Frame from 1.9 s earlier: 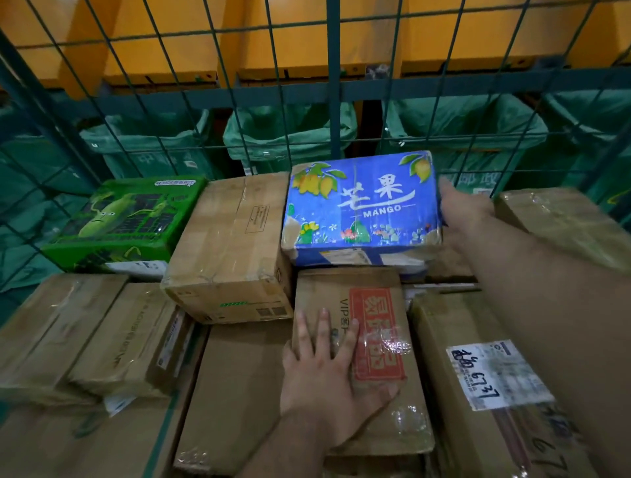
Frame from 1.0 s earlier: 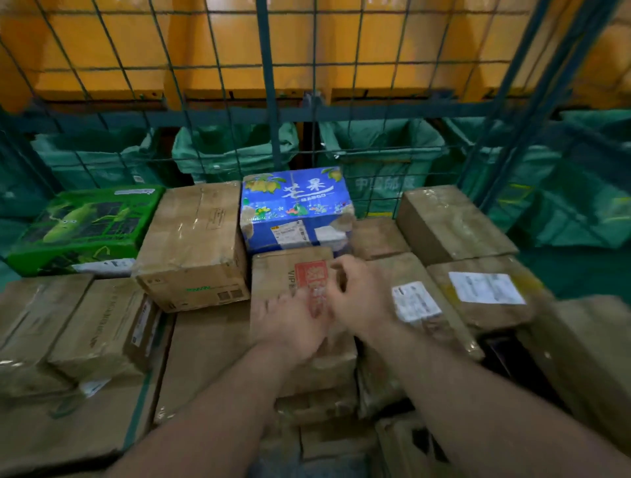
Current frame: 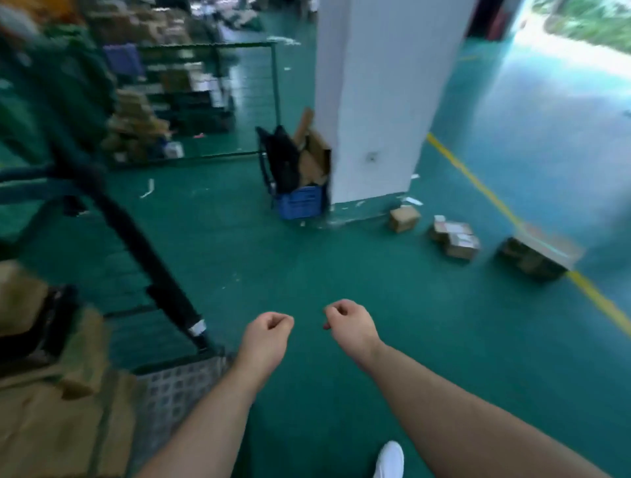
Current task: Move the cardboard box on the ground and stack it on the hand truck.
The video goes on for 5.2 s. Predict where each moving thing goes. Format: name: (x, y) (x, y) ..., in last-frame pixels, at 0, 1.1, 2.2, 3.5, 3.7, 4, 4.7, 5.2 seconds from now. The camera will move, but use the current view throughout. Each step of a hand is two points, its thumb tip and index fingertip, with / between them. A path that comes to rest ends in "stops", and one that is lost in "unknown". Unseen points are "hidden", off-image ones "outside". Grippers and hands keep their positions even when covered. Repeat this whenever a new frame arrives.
long cardboard box with red print: (450, 230) (450, 230) (450, 230) (450, 230) (451, 227) (448, 220) (458, 171) (459, 244)
small cardboard box with blue print: (462, 245) (462, 245) (462, 245) (462, 245) (462, 245) (469, 234) (478, 163) (449, 209)
left hand: (289, 318)/(292, 325) (488, 186)/(486, 191) (494, 151)/(490, 155) (441, 235)/(444, 220) (441, 234)/(441, 220) (453, 224)/(436, 214) (483, 170)/(449, 176) (481, 231)/(461, 268)
right hand: (332, 312)/(326, 320) (531, 204)/(524, 208) (535, 182)/(530, 189) unknown

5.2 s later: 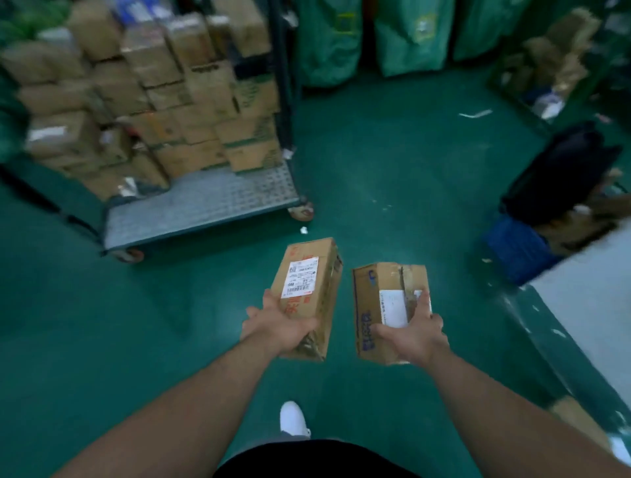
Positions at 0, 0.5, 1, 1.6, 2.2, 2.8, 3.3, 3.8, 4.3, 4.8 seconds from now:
long cardboard box with red print: (307, 294) (166, 207) (119, 124) (46, 103) (24, 63) (20, 53) (40, 63) (41, 63) (39, 63) (24, 53)
small cardboard box with blue print: (391, 309) (241, 202) (199, 123) (123, 95) (94, 68) (75, 39) (68, 29) (75, 27) (88, 34) (75, 26)
left hand: (321, 321)/(272, 291) (189, 226)/(143, 225) (141, 141)/(98, 148) (68, 115)/(32, 124) (49, 81)/(10, 83) (14, 74)/(8, 54) (22, 85)/(23, 59) (40, 82)/(23, 61) (40, 82)/(27, 60) (95, 84)/(100, 93)
right hand: (371, 328)/(425, 289) (227, 218)/(273, 183) (192, 139)/(223, 109) (115, 105)/(150, 89) (84, 73)/(125, 75) (68, 47)/(105, 41) (80, 50)/(90, 24) (98, 44)/(84, 25) (105, 57)/(103, 40) (105, 93)/(115, 99)

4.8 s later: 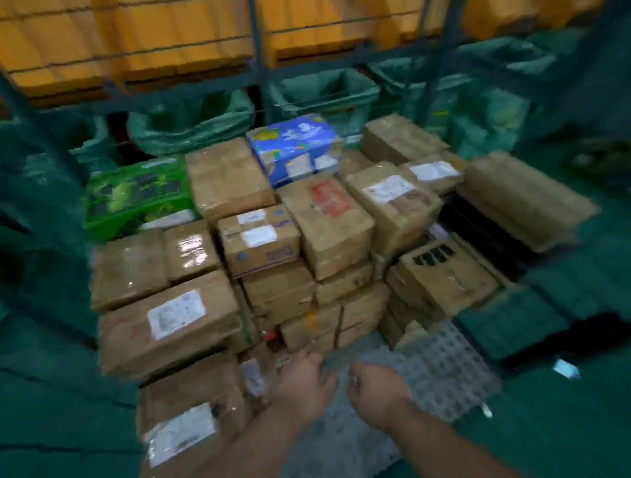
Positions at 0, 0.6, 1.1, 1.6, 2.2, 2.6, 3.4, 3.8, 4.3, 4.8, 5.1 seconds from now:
left hand: (334, 370)/(323, 370) outside outside outside unknown
right hand: (350, 380)/(352, 374) outside unknown

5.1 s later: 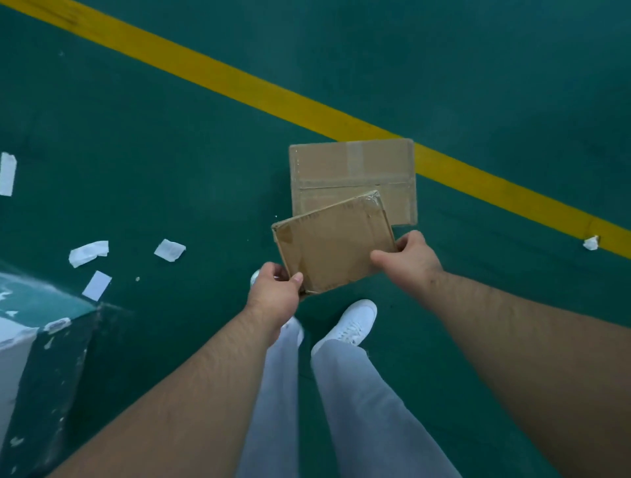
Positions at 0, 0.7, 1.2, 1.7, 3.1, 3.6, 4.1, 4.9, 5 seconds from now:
small plain cardboard box: (335, 242) (353, 185) (350, 193) (357, 195) outside outside outside outside outside
large cardboard box with green print: (353, 180) (353, 180) (351, 183) (355, 193) outside outside outside outside outside
left hand: (296, 273)/(292, 274) (326, 191)/(323, 191) (333, 174)/(290, 184) (335, 182)/(318, 200) unknown
right hand: (376, 254)/(395, 247) (392, 175)/(399, 188) (387, 170)/(415, 171) (391, 169)/(404, 166) unknown

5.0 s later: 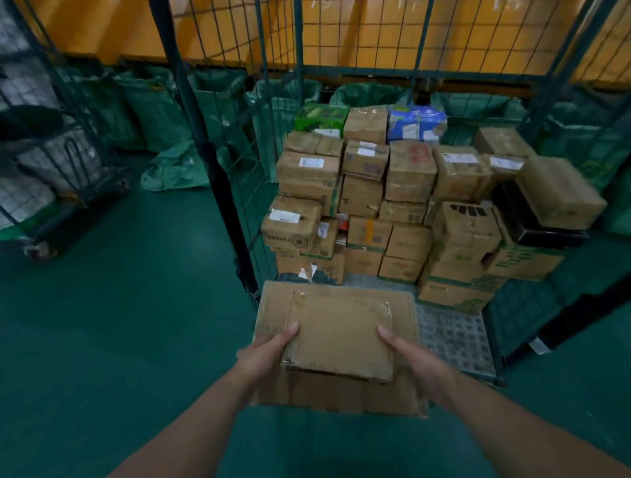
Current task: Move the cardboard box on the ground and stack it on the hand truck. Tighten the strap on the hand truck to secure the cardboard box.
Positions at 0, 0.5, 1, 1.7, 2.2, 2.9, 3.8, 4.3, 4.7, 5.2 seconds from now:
small plain cardboard box: (338, 335) (371, 274) (378, 197) (323, 77) (318, 90) (420, 107) (466, 125) (463, 133) stops
large cardboard box with green print: (339, 348) (363, 315) (362, 268) (318, 146) (313, 156) stops
left hand: (289, 327)/(285, 337) (345, 251)/(335, 272) (359, 175)/(348, 198) (304, 56)/(303, 77) (295, 72)/(293, 91) (402, 87)/(402, 88) (422, 178)/(418, 164) (424, 175)/(419, 163) (412, 160)/(410, 162) (290, 229)/(289, 236)
right hand: (378, 328)/(377, 340) (401, 254)/(401, 273) (406, 174)/(404, 201) (347, 54)/(347, 84) (344, 70)/(346, 96) (438, 99)/(444, 104) (461, 139)/(468, 111) (458, 137)/(461, 135) (419, 140)/(419, 140) (293, 223)/(291, 223)

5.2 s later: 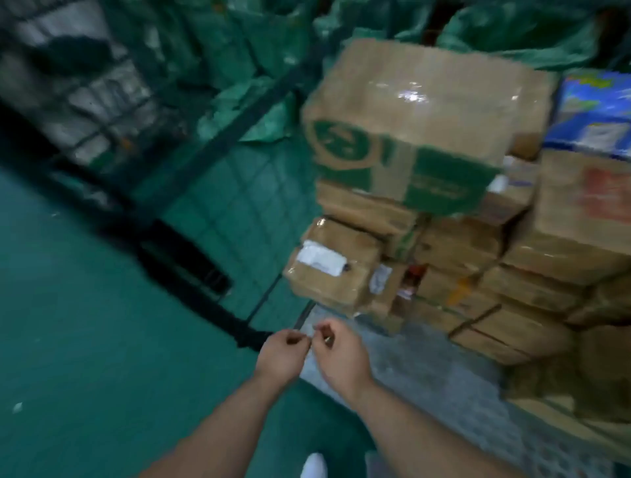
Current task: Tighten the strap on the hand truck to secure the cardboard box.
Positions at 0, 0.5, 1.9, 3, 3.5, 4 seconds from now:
black strap with metal tongue: (187, 291) (194, 267) (459, 473) outside (257, 473) (271, 477)
left hand: (309, 341)/(305, 356) (213, 310)/(209, 304) outside/(504, 476) outside outside outside
right hand: (316, 333)/(313, 332) (203, 330)/(215, 290) outside outside outside outside

